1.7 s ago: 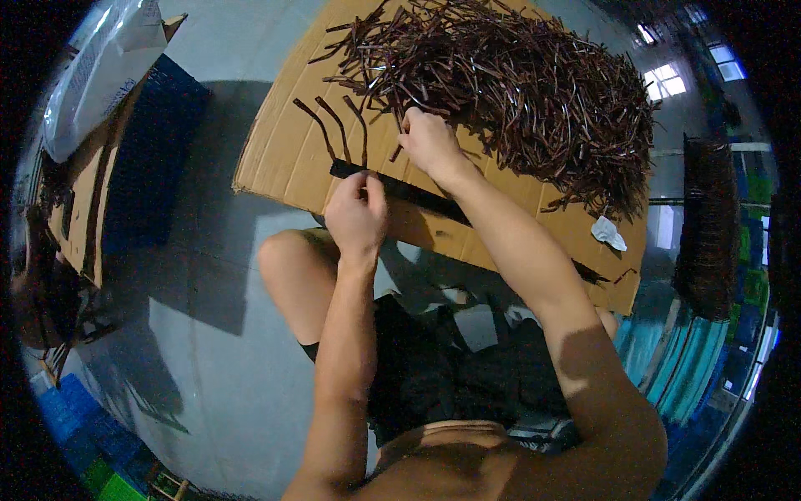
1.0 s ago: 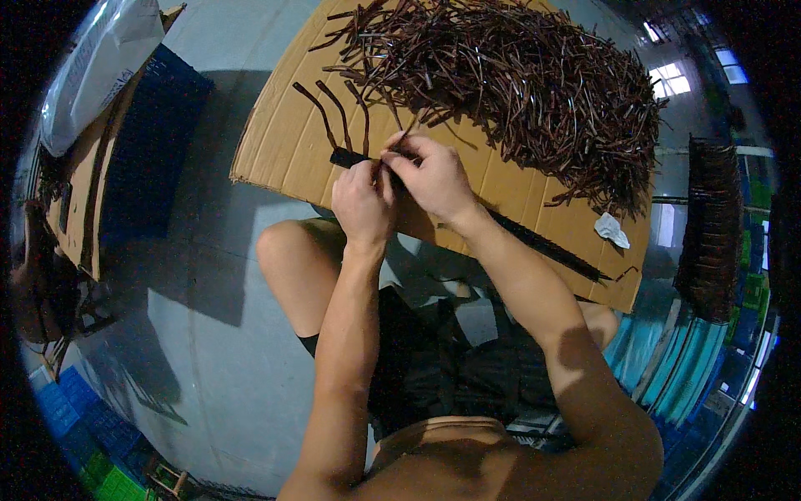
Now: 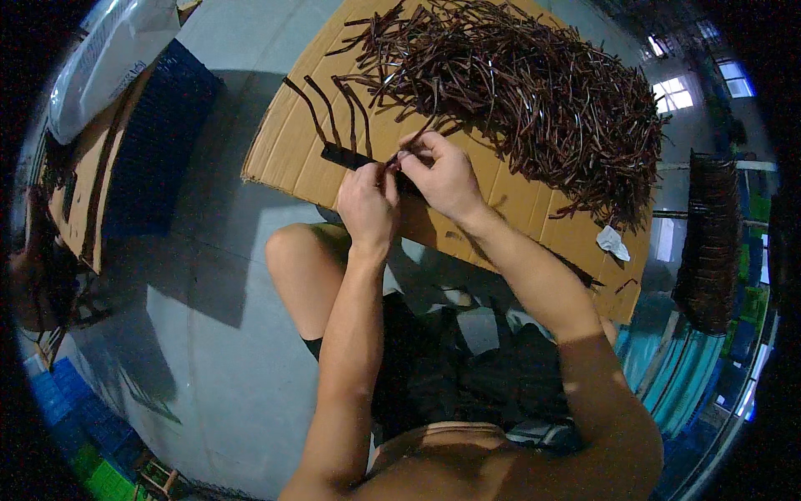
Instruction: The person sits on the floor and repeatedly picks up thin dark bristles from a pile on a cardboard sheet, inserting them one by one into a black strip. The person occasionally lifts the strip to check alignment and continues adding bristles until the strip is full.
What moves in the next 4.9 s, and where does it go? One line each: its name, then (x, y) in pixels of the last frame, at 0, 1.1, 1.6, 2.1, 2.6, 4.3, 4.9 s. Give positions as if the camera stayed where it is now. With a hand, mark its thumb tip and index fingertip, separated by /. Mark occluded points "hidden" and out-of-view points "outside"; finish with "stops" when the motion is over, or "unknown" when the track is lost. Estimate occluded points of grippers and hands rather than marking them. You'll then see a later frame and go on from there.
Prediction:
long black strip: (446, 203) (437, 195) stops
thin curved brown piece: (364, 118) (352, 109) (357, 113) (355, 111) (338, 107) stops
thin curved brown piece: (418, 134) (380, 122) (384, 124) (383, 123) (365, 116) (363, 113) (357, 115)
thin curved brown piece: hidden hidden (418, 132) (431, 136) (381, 125) (379, 124) (373, 123)
thin curved brown piece: hidden hidden hidden hidden (406, 153) (403, 133) (396, 133)
thin curved brown piece: hidden hidden hidden hidden hidden (441, 145) (413, 137)
left hand: (388, 170)/(380, 168) (383, 164)/(378, 167) (397, 168)/(390, 172) (396, 170)/(389, 173) (395, 167)/(386, 164) (417, 178)/(409, 180) (409, 178)/(401, 183)
right hand: (403, 153)/(402, 145) (421, 106)/(427, 107) (406, 146)/(408, 146) (400, 160)/(403, 155) (434, 145)/(429, 137) (431, 160)/(433, 147) (425, 163)/(427, 154)

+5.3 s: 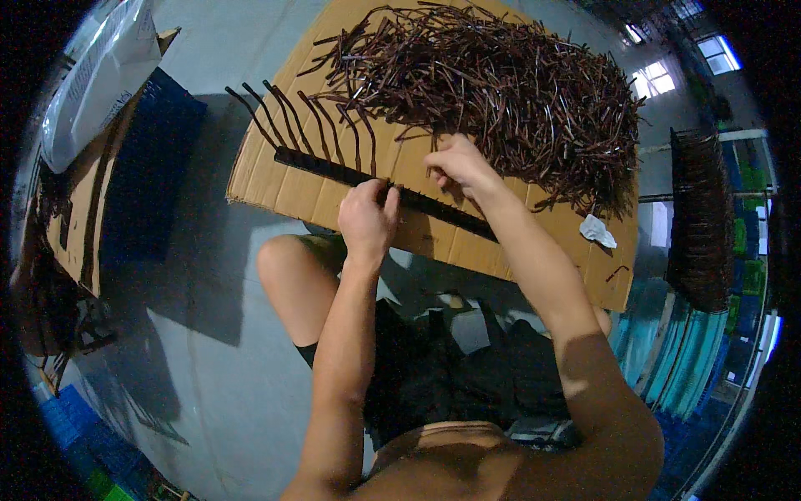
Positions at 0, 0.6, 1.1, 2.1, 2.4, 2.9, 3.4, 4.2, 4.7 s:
long black strip: (404, 198) (404, 199) (401, 196) (391, 194) (391, 192) (380, 190) (381, 194) (369, 185) (369, 182)
thin curved brown piece: (295, 118) (294, 119) (290, 120) (274, 114) (270, 116) (248, 110) stops
thin curved brown piece: (319, 123) (317, 124) (313, 126) (297, 120) (293, 121) (269, 115) stops
thin curved brown piece: (334, 129) (333, 132) (327, 132) (310, 125) (307, 126) (281, 120) stops
thin curved brown piece: (355, 134) (354, 137) (351, 139) (333, 131) (327, 131) (298, 124) stops
thin curved brown piece: (373, 139) (372, 141) (368, 142) (350, 136) (345, 135) (315, 126) stops
thin curved brown piece: (433, 148) (420, 151) (418, 152) (373, 143) (370, 143) (336, 133) stops
thin curved brown piece: hidden hidden hidden (413, 150) (411, 155) (357, 140) stops
left hand: (394, 189)/(385, 187) (392, 187)/(385, 192) (391, 187)/(384, 192) (389, 186)/(383, 186) (390, 186)/(383, 190) (374, 181)/(368, 180) (382, 182)/(373, 179) stops
right hand: (431, 162)/(437, 162) (402, 163)/(401, 166) (400, 171)/(400, 168) (400, 151)/(401, 152) (394, 161)/(398, 163) (448, 124)/(462, 114) (462, 114)/(462, 109) (392, 153)/(395, 151) (384, 169)/(390, 159)

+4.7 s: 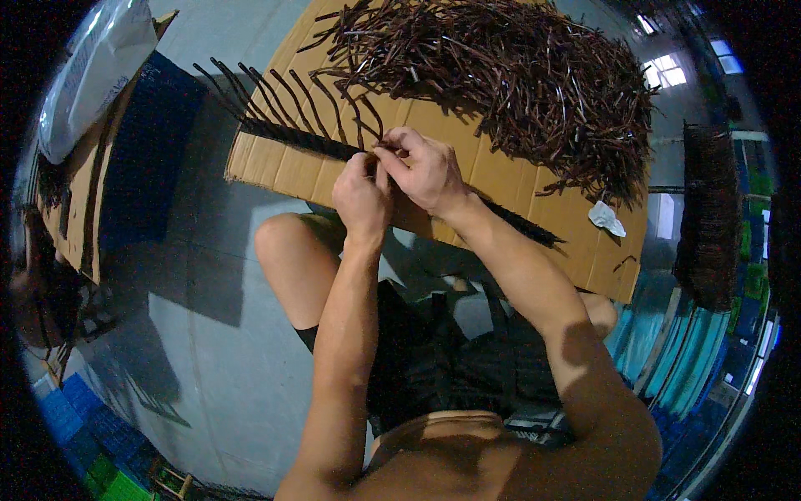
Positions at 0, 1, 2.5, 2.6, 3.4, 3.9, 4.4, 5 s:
long black strip: (370, 160) (372, 167) (357, 159) (356, 158) (355, 158) (351, 156) (351, 157) (362, 160)
thin curved brown piece: (358, 116) (344, 121) (323, 106) (322, 106) hidden hidden hidden hidden
thin curved brown piece: (380, 125) (364, 126) (344, 111) (344, 112) (329, 113) hidden hidden hidden
thin curved brown piece: hidden (394, 132) (375, 122) (374, 122) (356, 120) (360, 119) (356, 123) hidden
thin curved brown piece: hidden hidden (417, 127) (418, 129) (378, 123) stops
thin curved brown piece: hidden hidden hidden hidden (448, 131) (415, 128) (413, 134) (397, 131)
left hand: (383, 160)/(374, 162) (389, 167)/(379, 166) (389, 165)/(383, 167) (389, 166)/(383, 167) (396, 167)/(388, 164) (394, 165)/(388, 168) (393, 166)/(386, 168) (411, 174)/(402, 172)
right hand: (386, 147)/(392, 137) (405, 155)/(407, 141) (399, 152)/(400, 140) (399, 153)/(403, 143) (451, 143)/(454, 149) (404, 149)/(406, 142) (402, 155)/(406, 148) (479, 172)/(480, 160)

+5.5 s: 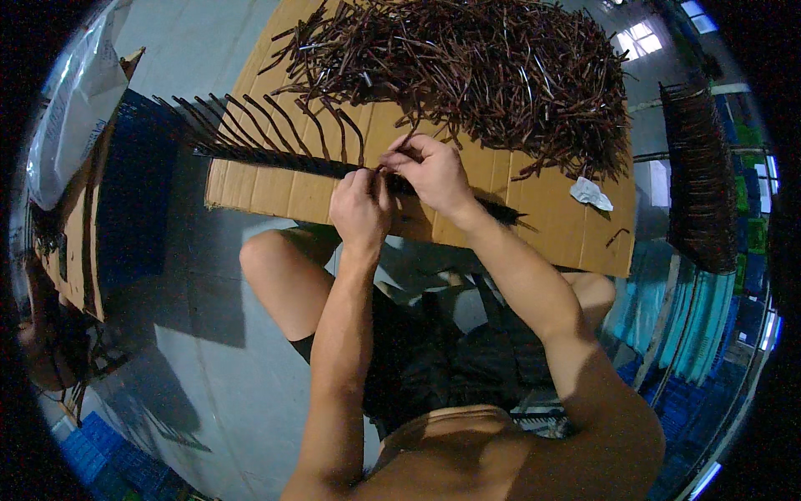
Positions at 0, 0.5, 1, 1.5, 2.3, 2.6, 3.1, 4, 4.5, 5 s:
long black strip: (320, 167) (317, 167) (308, 166) (309, 165) (299, 164) (302, 165) (294, 164) (286, 163) stops
thin curved brown piece: (360, 138) (338, 136) (338, 136) hidden hidden hidden hidden hidden hidden hidden
thin curved brown piece: (404, 140) (360, 135) (361, 134) (333, 131) (335, 130) hidden hidden hidden hidden hidden
thin curved brown piece: hidden hidden (404, 138) (359, 133) (360, 131) (357, 133) (326, 134) (328, 131) hidden hidden
thin curved brown piece: hidden hidden hidden (413, 117) (400, 135) (400, 139) (344, 141) (347, 136) (329, 132) (327, 134)
thin curved brown piece: hidden hidden hidden hidden hidden hidden hidden (394, 134) (348, 139) (350, 137)
left hand: (380, 174)/(373, 179) (367, 175)/(361, 177) (379, 177)/(373, 177) (362, 176)/(358, 179) (373, 175)/(367, 180) (373, 176)/(366, 181) (350, 175)/(346, 180) (366, 177)/(361, 179) (367, 176)/(362, 177) (366, 177)/(355, 173)
right hand: (389, 157)/(389, 155) (440, 113)/(435, 103) (395, 148)/(401, 145) (413, 106)/(410, 97) (394, 139)/(394, 143) (390, 147)/(391, 146) (413, 109)/(418, 102) (372, 159)/(375, 154) (370, 162)/(372, 156) (414, 82)/(428, 81)

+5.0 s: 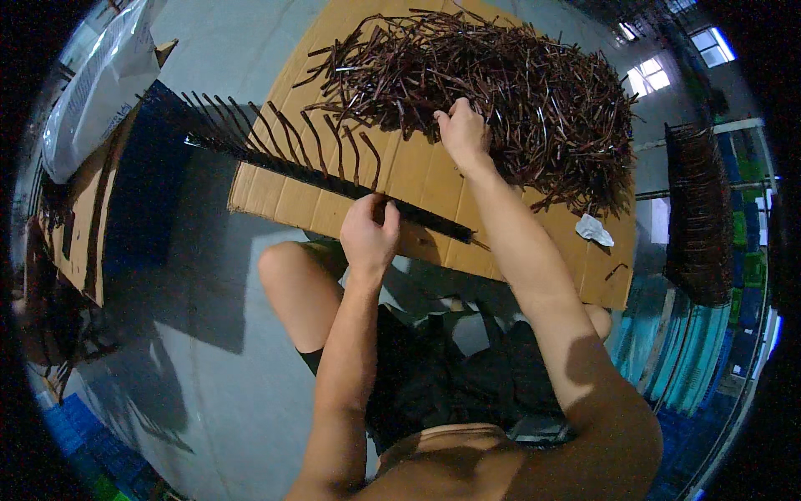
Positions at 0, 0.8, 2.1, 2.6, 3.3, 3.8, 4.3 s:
thin curved brown piece: hidden (425, 159) (388, 163) (359, 156) (366, 155) (361, 159) (359, 154)
thin curved brown piece: hidden hidden hidden (448, 154) (403, 167) (386, 168) (384, 162)
left hand: (389, 200)/(379, 195) (388, 197)/(382, 199) (405, 206)/(393, 202) (383, 198)/(374, 195) (385, 202)/(380, 202) (396, 210)/(387, 207) (394, 206)/(388, 206)
right hand: (440, 114)/(453, 114) (400, 183)/(402, 178) (493, 123)/(491, 111) (437, 159)/(443, 159) (391, 191)/(393, 185) (445, 125)/(437, 119) (406, 195)/(409, 187)

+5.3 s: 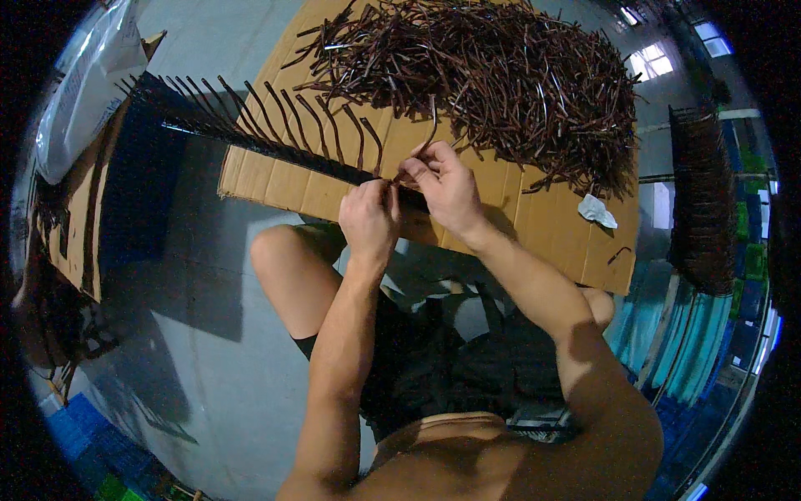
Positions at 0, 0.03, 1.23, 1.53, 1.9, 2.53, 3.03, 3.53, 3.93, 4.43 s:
thin curved brown piece: (379, 147) (380, 147) (358, 139) (352, 140) (336, 137) (338, 132) hidden hidden hidden hidden
thin curved brown piece: (425, 142) (426, 143) (376, 150) (370, 149) (353, 145) (354, 139) (350, 145) (340, 133) (335, 131) (343, 135)
thin curved brown piece: hidden hidden (421, 153) (390, 152) (373, 148) (375, 140) (370, 147) (358, 141) (351, 140) (364, 138)
thin curved brown piece: hidden hidden hidden hidden hidden (424, 151) (389, 154) (379, 143) (372, 143) (382, 143)
thin curved brown piece: hidden hidden hidden hidden hidden hidden hidden (426, 141) (444, 169) (407, 157)
left hand: (392, 187)/(386, 187) (392, 186)/(386, 187) (391, 187)/(385, 190) (380, 188)/(372, 187) (386, 192)/(376, 188) (386, 186)/(382, 188) (381, 189)/(373, 192) (405, 197)/(397, 194) (404, 193)/(398, 195) (394, 190)/(386, 194)
right hand: (408, 160)/(412, 157) (407, 162)/(411, 158) (404, 169)/(408, 164) (393, 167)/(392, 157) (441, 92)/(445, 79) (400, 176)/(400, 167) (396, 172)/(388, 159) (418, 145)/(417, 142) (423, 181)/(422, 175) (437, 116)/(428, 105)

